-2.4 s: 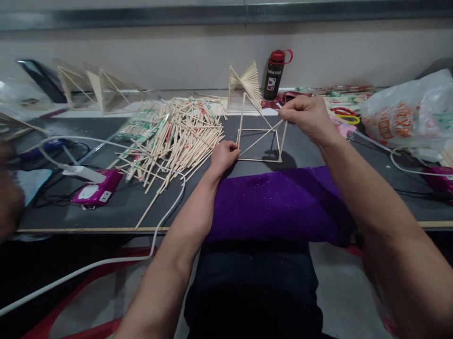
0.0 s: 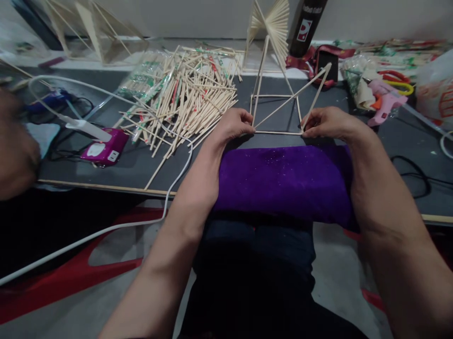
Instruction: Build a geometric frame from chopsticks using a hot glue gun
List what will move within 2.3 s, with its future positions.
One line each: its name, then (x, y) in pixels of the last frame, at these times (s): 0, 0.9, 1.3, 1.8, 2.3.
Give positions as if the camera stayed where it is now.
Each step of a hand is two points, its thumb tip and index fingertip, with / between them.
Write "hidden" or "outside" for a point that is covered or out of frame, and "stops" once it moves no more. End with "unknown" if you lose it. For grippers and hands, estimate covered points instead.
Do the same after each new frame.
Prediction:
left hand: (251, 133)/(252, 126) (262, 159)/(263, 153) (264, 175)/(265, 162) (259, 184)/(260, 170) (262, 186)/(261, 172)
right hand: (295, 139)/(302, 129) (300, 142)/(301, 143) (297, 148)/(297, 150) (297, 158)/(297, 161) (298, 160)/(299, 162)

